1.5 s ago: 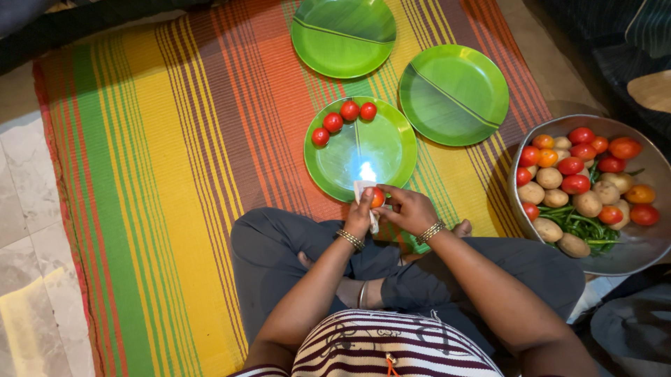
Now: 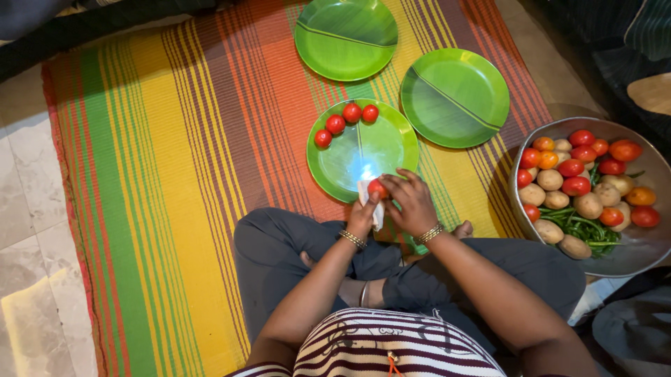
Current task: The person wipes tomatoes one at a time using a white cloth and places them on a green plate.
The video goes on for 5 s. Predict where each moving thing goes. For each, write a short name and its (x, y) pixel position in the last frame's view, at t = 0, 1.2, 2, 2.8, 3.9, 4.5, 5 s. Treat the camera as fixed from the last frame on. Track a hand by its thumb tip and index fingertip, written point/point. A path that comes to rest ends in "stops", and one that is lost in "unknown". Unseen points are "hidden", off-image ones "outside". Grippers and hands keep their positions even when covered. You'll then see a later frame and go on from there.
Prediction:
red-orange tomato: (377, 188) (379, 189) (382, 196) (388, 189) (379, 194) (383, 198) (386, 200)
left hand: (374, 192)/(382, 192) (372, 192)/(382, 199) (373, 193)/(381, 196) (377, 193)/(377, 186) (370, 191)/(379, 190) (390, 201)/(383, 189) (396, 209)/(384, 190)
right hand: (384, 202)/(381, 179) (383, 201)/(384, 178) (379, 209)/(379, 182) (385, 199)/(391, 177) (380, 208)/(384, 188) (384, 213)/(390, 194) (387, 200)/(394, 199)

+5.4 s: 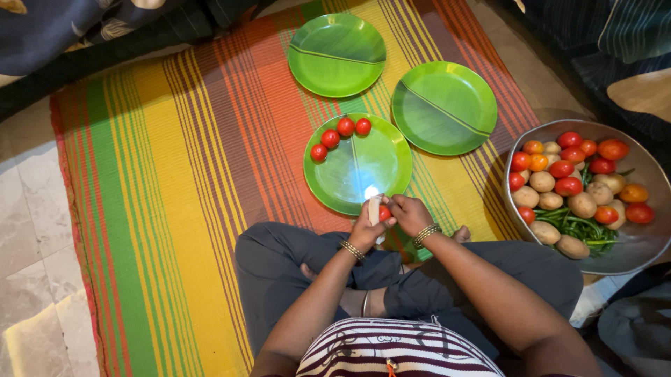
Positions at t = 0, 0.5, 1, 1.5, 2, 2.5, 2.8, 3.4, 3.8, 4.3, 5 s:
red-orange tomato: (384, 213) (383, 209) (381, 208) (372, 205) (377, 207) (377, 198) (378, 201) (394, 210) (404, 212) (417, 253) (475, 301)
white cloth: (374, 212) (372, 209) (365, 208) (357, 206) (366, 203) (369, 208) (369, 207) (379, 213) (371, 212) (376, 236) (413, 271)
left hand: (393, 220)/(382, 196) (384, 213)/(377, 192) (380, 207)/(377, 195) (361, 197)/(366, 193) (367, 198)/(373, 190) (380, 204)/(375, 192) (387, 206)/(383, 197) (394, 208)/(395, 205) (354, 197)/(376, 194) (363, 214)/(387, 208) (384, 229)/(428, 232)
right hand: (385, 201)/(392, 210) (388, 200)/(388, 208) (388, 199)/(386, 198) (377, 219)/(380, 196) (377, 221)/(382, 196) (382, 212)/(382, 189) (386, 217)/(383, 195) (390, 221)/(394, 199) (403, 222)/(407, 202) (409, 273)/(428, 239) (472, 326)/(485, 277)

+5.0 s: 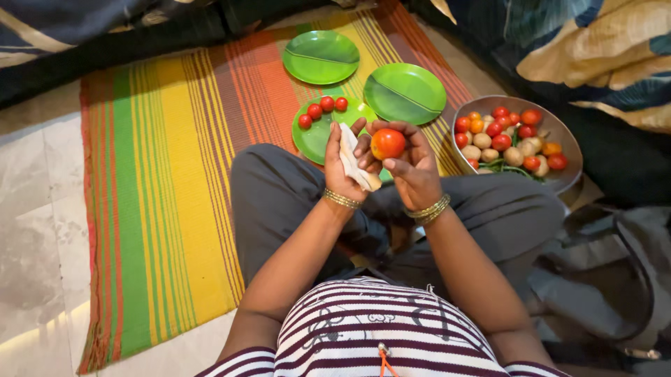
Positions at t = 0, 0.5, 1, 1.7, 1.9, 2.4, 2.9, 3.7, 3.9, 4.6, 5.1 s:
red-orange tomato: (388, 145) (375, 148) (376, 177) (373, 149) (372, 140) (370, 115) (353, 125) (333, 123) (332, 134) (337, 134) (343, 130)
white cloth: (353, 159) (333, 158) (339, 136) (339, 144) (332, 147) (314, 123) (315, 138) (325, 143) (325, 143) (328, 148) (332, 151)
left hand: (331, 126)/(361, 123) (335, 156)/(330, 144) (330, 133)/(334, 128) (332, 139)/(336, 136) (324, 142)/(330, 139) (304, 112)/(318, 108) (324, 133)/(320, 128) (325, 142)/(331, 144) (324, 142)/(331, 143) (325, 145)/(331, 148) (330, 147)/(338, 148)
right hand: (387, 162)/(393, 127) (380, 158)/(379, 135) (369, 174)/(369, 170) (331, 209)/(335, 207) (339, 211)/(346, 210) (379, 115)/(371, 105) (351, 132)/(358, 116) (329, 134)/(337, 113) (327, 143)/(339, 128) (332, 145)/(341, 126) (337, 139)/(347, 123)

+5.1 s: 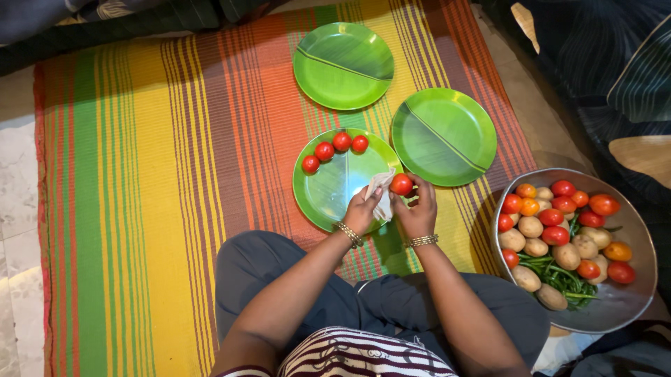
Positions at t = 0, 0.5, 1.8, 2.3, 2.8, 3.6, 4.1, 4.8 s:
red-orange tomato: (401, 184) (389, 191) (395, 185) (392, 189) (379, 200) (393, 181) (390, 188) (387, 186)
right hand: (391, 194)/(408, 175) (382, 201)/(398, 181) (385, 195)/(404, 175) (384, 200)/(402, 178) (377, 213)/(383, 187) (386, 196)/(404, 171) (386, 199)/(396, 178) (382, 200)/(400, 178)

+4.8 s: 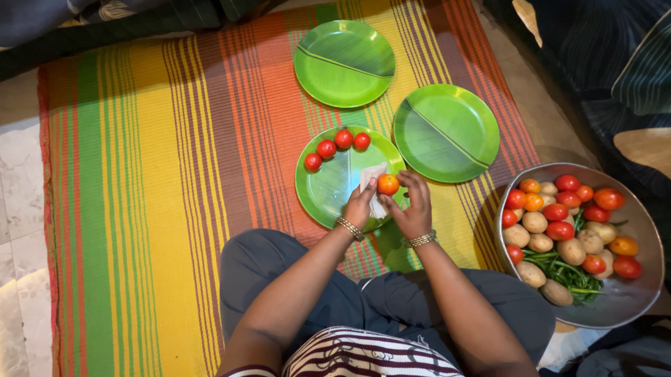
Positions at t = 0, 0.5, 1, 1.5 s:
left hand: (372, 180)/(381, 179) (372, 179)/(382, 182) (392, 194)/(383, 177) (390, 195)/(382, 174)

